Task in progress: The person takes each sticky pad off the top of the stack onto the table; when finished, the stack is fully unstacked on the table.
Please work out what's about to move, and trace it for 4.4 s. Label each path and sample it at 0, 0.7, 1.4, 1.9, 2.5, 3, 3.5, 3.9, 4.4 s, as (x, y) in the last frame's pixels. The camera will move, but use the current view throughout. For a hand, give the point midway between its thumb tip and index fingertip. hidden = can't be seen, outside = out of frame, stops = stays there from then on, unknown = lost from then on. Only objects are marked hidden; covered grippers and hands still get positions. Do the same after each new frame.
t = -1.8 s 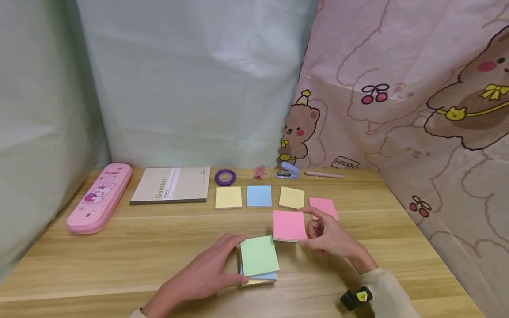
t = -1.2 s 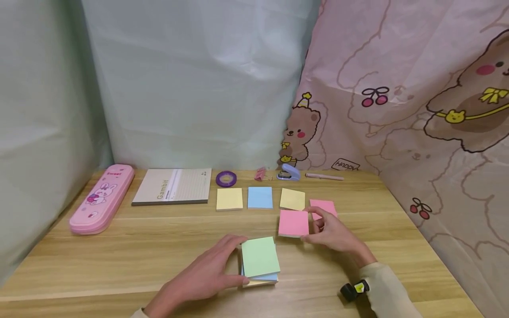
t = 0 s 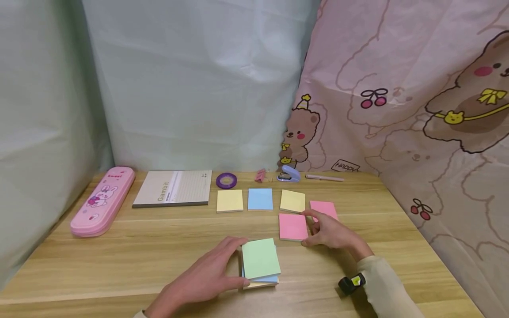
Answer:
green sticky pad: (261, 259) (261, 259) (261, 259) (261, 260) (262, 261) (262, 261) (267, 260) (277, 251) (298, 239)
right hand: (293, 230) (289, 227) (264, 257) (262, 259) (263, 260) (263, 260) (268, 257) (279, 250) (299, 240)

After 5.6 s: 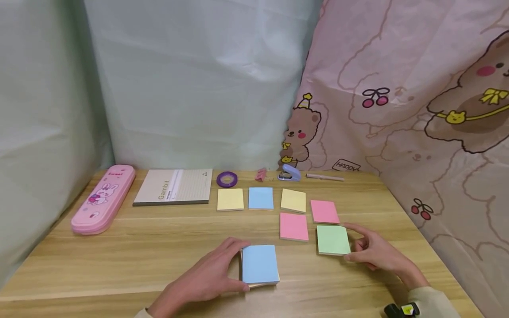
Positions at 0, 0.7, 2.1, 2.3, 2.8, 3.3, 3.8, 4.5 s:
right hand: (335, 240) (332, 242) (285, 245) (272, 256) (260, 266) (260, 265) stops

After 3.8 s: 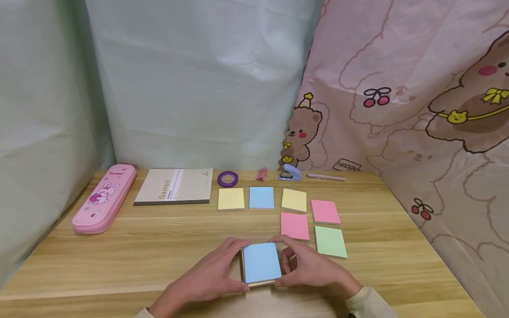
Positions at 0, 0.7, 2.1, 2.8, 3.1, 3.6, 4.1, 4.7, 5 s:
blue sticky pad: (262, 262) (263, 262) (292, 229) (301, 256) (301, 263) (298, 263) (288, 261) stops
right hand: (262, 263) (264, 262) (295, 232) (303, 255) (301, 261) (299, 262) (297, 259) (265, 267) (264, 267)

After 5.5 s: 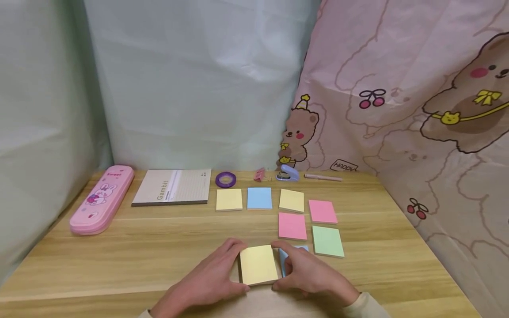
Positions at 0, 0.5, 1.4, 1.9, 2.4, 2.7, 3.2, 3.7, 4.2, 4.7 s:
yellow sticky pad: (258, 265) (258, 264) (252, 262) (249, 260) (239, 230) (245, 223) (247, 227) stops
left hand: (241, 269) (239, 268) (234, 268) (231, 266) (223, 236) (226, 227) (231, 232) (231, 228) (224, 228) (239, 266)

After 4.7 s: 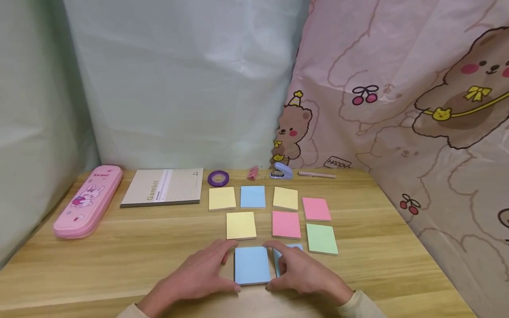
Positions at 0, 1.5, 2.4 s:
blue sticky pad: (252, 265) (247, 269) (215, 239)
left hand: (233, 267) (229, 271) (200, 244)

